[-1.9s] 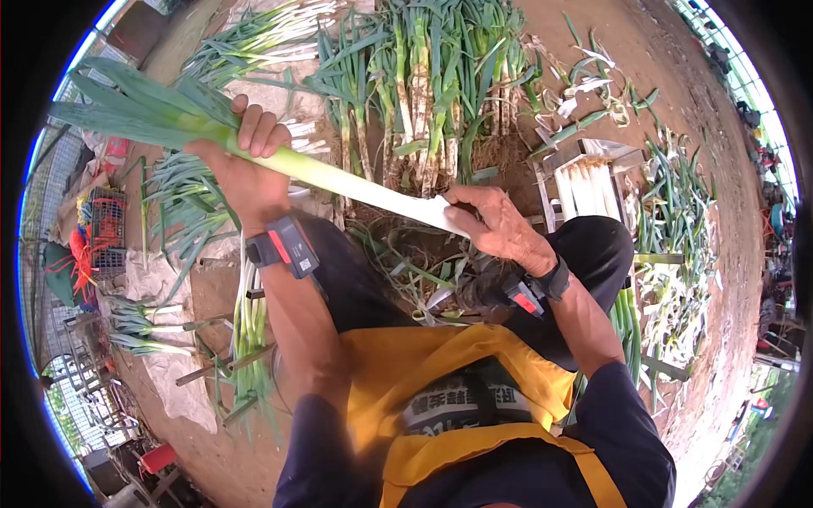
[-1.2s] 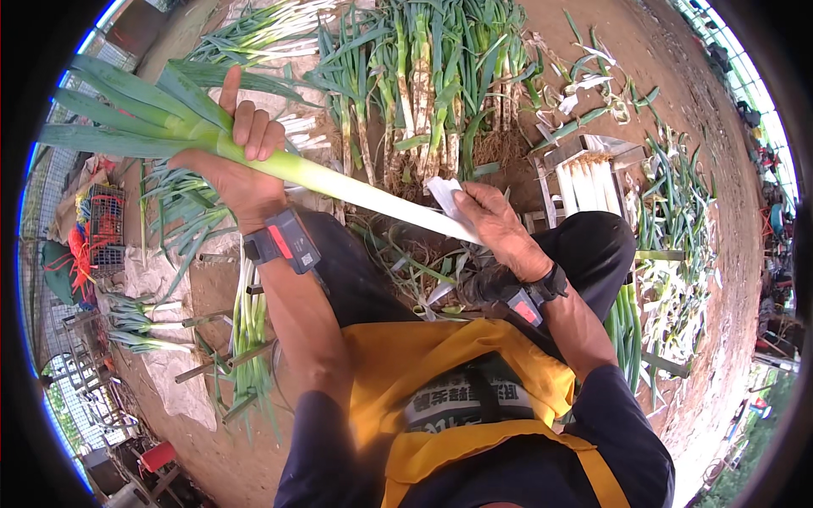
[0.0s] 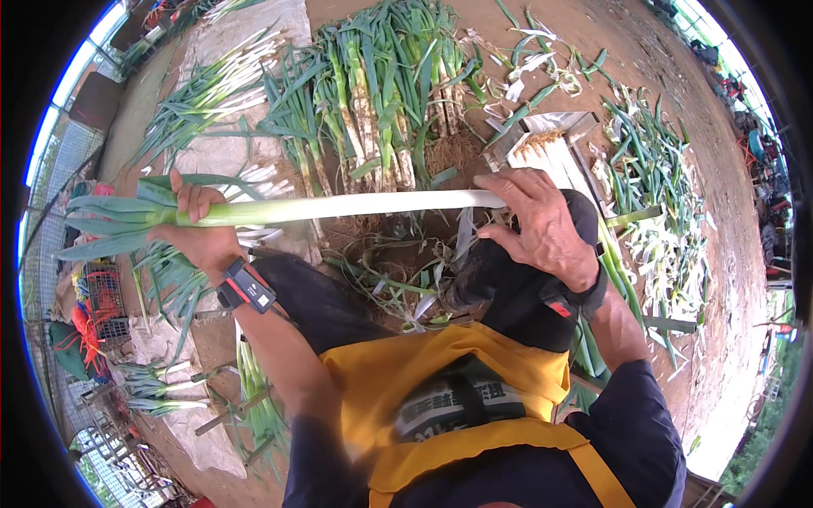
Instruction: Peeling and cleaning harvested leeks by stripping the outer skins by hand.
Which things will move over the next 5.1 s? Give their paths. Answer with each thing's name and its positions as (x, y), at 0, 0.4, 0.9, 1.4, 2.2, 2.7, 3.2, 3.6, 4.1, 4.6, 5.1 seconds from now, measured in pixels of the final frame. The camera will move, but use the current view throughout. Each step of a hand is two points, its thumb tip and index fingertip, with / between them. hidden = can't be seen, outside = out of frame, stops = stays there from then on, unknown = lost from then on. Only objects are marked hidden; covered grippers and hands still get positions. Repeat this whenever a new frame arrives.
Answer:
long leek with curved white stalk: (269, 212) (252, 199) (247, 199) (240, 200) (244, 199) (259, 184) (220, 170) (158, 229) (193, 177) hidden hidden
thick leek with broad drooping leaves: hidden hidden hidden hidden hidden hidden hidden hidden (328, 124) (334, 90) (288, 44)
left hand: (144, 239)/(176, 167) (149, 232)/(165, 186) (165, 208)/(180, 191) (170, 206)/(191, 186) (174, 205)/(196, 187) (199, 179)/(221, 164) (169, 188)/(185, 158) (170, 193)/(178, 182) (220, 176)/(235, 172) (229, 175)/(238, 173) (257, 154)/(274, 156)
right hand: (488, 226)/(487, 179) (452, 213)/(449, 222) (429, 219)/(423, 193) (425, 205)/(425, 201) (674, 143)/(674, 126) (491, 246)/(491, 219) (440, 237)/(445, 227) (316, 196)/(322, 180) (414, 190)/(421, 190) (397, 160)/(401, 165) (420, 124)/(423, 123)

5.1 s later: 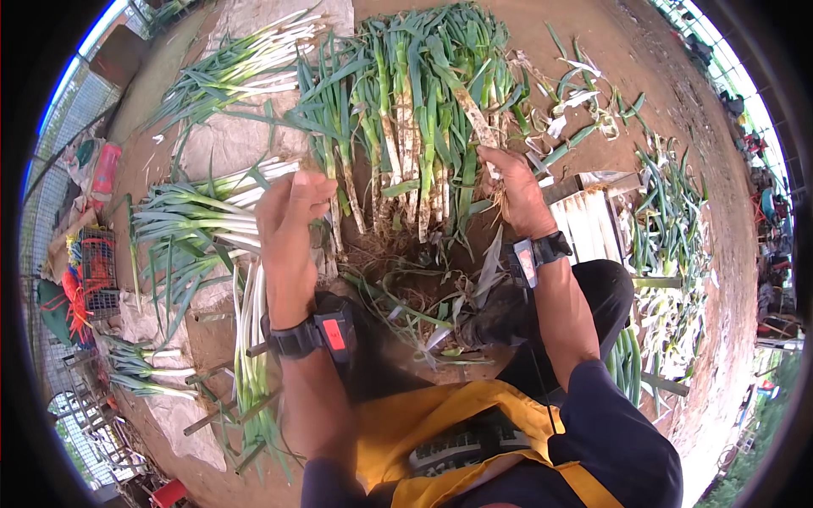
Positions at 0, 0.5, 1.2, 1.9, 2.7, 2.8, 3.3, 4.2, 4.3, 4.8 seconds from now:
thick leek with broad drooping leaves: (460, 94) (459, 255) (345, 243) (322, 270) (263, 219) (249, 233) (188, 319) (262, 283) (251, 299) (285, 239)
left hand: (299, 174)/(317, 177) (374, 157)/(409, 167) (318, 157)/(337, 150) (277, 166)/(322, 145) (191, 197)/(233, 178) (178, 213)/(223, 190) (184, 212)/(231, 187) (289, 172)/(294, 163) (278, 174)/(284, 166) (264, 176)/(283, 157)
right hand: (480, 164)/(482, 162) (480, 367)/(479, 355) (434, 272)/(442, 219) (372, 218)/(382, 208) (468, 310)/(469, 306) (472, 317)/(474, 313) (421, 327)/(418, 319) (363, 253)/(349, 245) (379, 270)/(368, 265) (391, 262)/(387, 232)

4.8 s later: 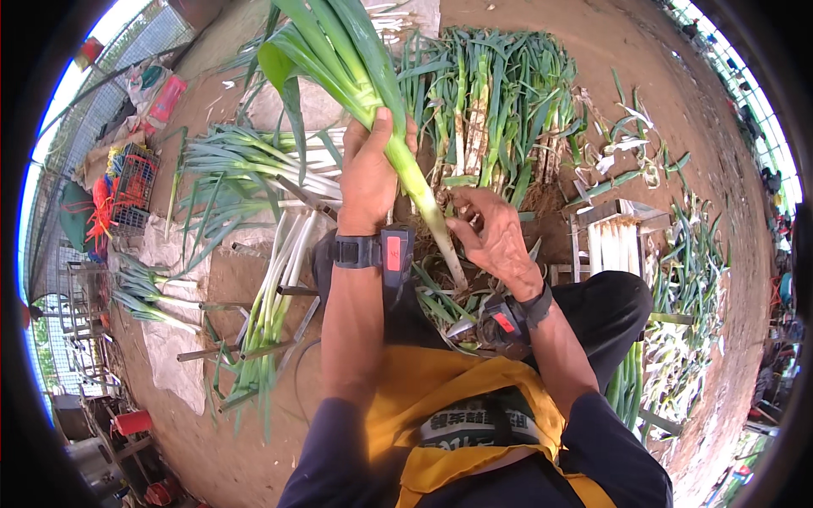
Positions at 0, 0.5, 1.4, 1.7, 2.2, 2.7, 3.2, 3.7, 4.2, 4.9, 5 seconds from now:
thick leek with broad drooping leaves: (399, 155) (412, 161) (426, 181) (427, 180) (427, 180) (422, 182) (361, 170) (386, 173) (341, 179) (297, 166) (308, 161)
left hand: (384, 109)/(400, 102) (395, 110)/(417, 107) (386, 105)/(435, 115) (390, 106)/(435, 122) (390, 107)/(440, 131) (361, 102)/(421, 126) (295, 105)/(354, 115) (304, 111)/(362, 119) (287, 115)/(332, 122) (227, 122)/(268, 121) (232, 121)/(273, 117)
right hand: (458, 223)/(462, 197) (445, 200)/(443, 192) (449, 204)/(448, 207) (451, 195)/(447, 198) (444, 200)/(438, 207) (493, 189)/(486, 190) (458, 276)/(459, 269) (484, 302)/(485, 300) (460, 292)/(464, 291) (464, 312)/(467, 311) (457, 304)/(458, 304)

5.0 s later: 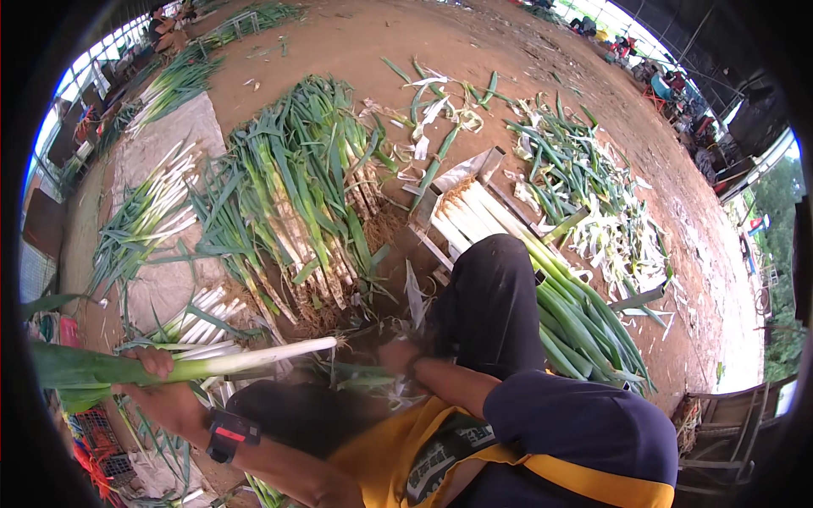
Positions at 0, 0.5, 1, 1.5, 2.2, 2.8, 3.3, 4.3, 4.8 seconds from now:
thick leek with broad drooping leaves: (175, 371) (197, 344) (219, 314) (202, 322) (222, 320) (226, 313) (219, 314) (189, 342) (174, 361)
left hand: (116, 378)/(133, 358) (138, 340)/(149, 311) (170, 306)/(186, 288) (159, 315)/(180, 284) (175, 305)/(202, 271) (180, 307)/(198, 276) (176, 306)/(197, 273) (124, 375)/(130, 314) (118, 426)/(107, 344)
right hand: (389, 363)/(391, 361) (330, 317)/(334, 293) (330, 327)/(327, 308) (334, 339)/(327, 328) (305, 344)/(311, 330) (298, 340)/(298, 319) (310, 353)/(313, 344) (403, 350)/(399, 348) (392, 330)/(390, 323)

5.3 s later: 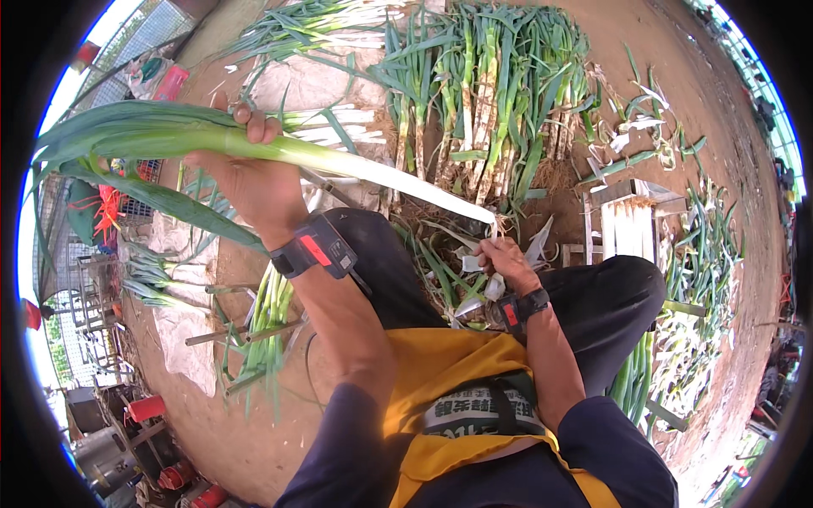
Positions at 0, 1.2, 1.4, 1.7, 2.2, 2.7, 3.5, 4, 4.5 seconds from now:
thick leek with broad drooping leaves: (290, 150) (247, 90) (284, 120) (284, 120) hidden hidden hidden hidden hidden
leek with dirt-streaked stalk: hidden hidden hidden (500, 73) (500, 73) (511, 67) (557, 58) (690, 84) (496, 162)
left hand: (182, 170)/(226, 94) (283, 93)/(281, 85) (324, 81)/(333, 74) (343, 79)/(358, 83) (372, 90)/(377, 96) (371, 99)/(377, 106) (428, 91)/(430, 102) (441, 89)/(444, 102) (379, 87)/(403, 88)
right hand: (477, 252)/(475, 255) (402, 139)/(412, 115) (414, 194)/(420, 172) (481, 211)/(483, 212) (474, 178)/(491, 180) (485, 153)/(488, 142) (530, 158)/(529, 148) (511, 258)/(500, 230) (525, 325)/(533, 290)

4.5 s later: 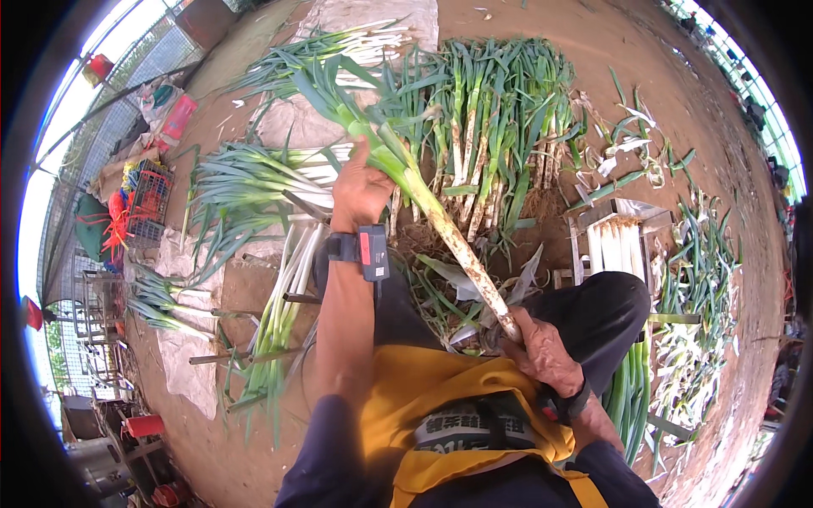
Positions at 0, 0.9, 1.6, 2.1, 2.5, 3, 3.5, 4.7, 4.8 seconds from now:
leek with dirt-streaked stalk: (419, 190) (417, 170) (369, 171) (338, 164) (376, 160) (401, 158) (418, 155) (436, 156) (431, 162)
left hand: (359, 135)/(380, 134) (378, 140)/(404, 140) (325, 124)/(351, 126) (280, 133)/(312, 122) (337, 128)/(357, 114) (403, 140)/(416, 128) (424, 149)/(432, 145) (437, 160)/(433, 163) (439, 164)/(437, 160)
right hand: (505, 345)/(510, 311) (430, 184)/(423, 187) (442, 298)/(444, 290) (500, 339)/(499, 334) (450, 211)/(461, 188) (439, 224)/(431, 219) (438, 170)/(444, 142) (445, 174)/(455, 163) (443, 173)/(448, 165)

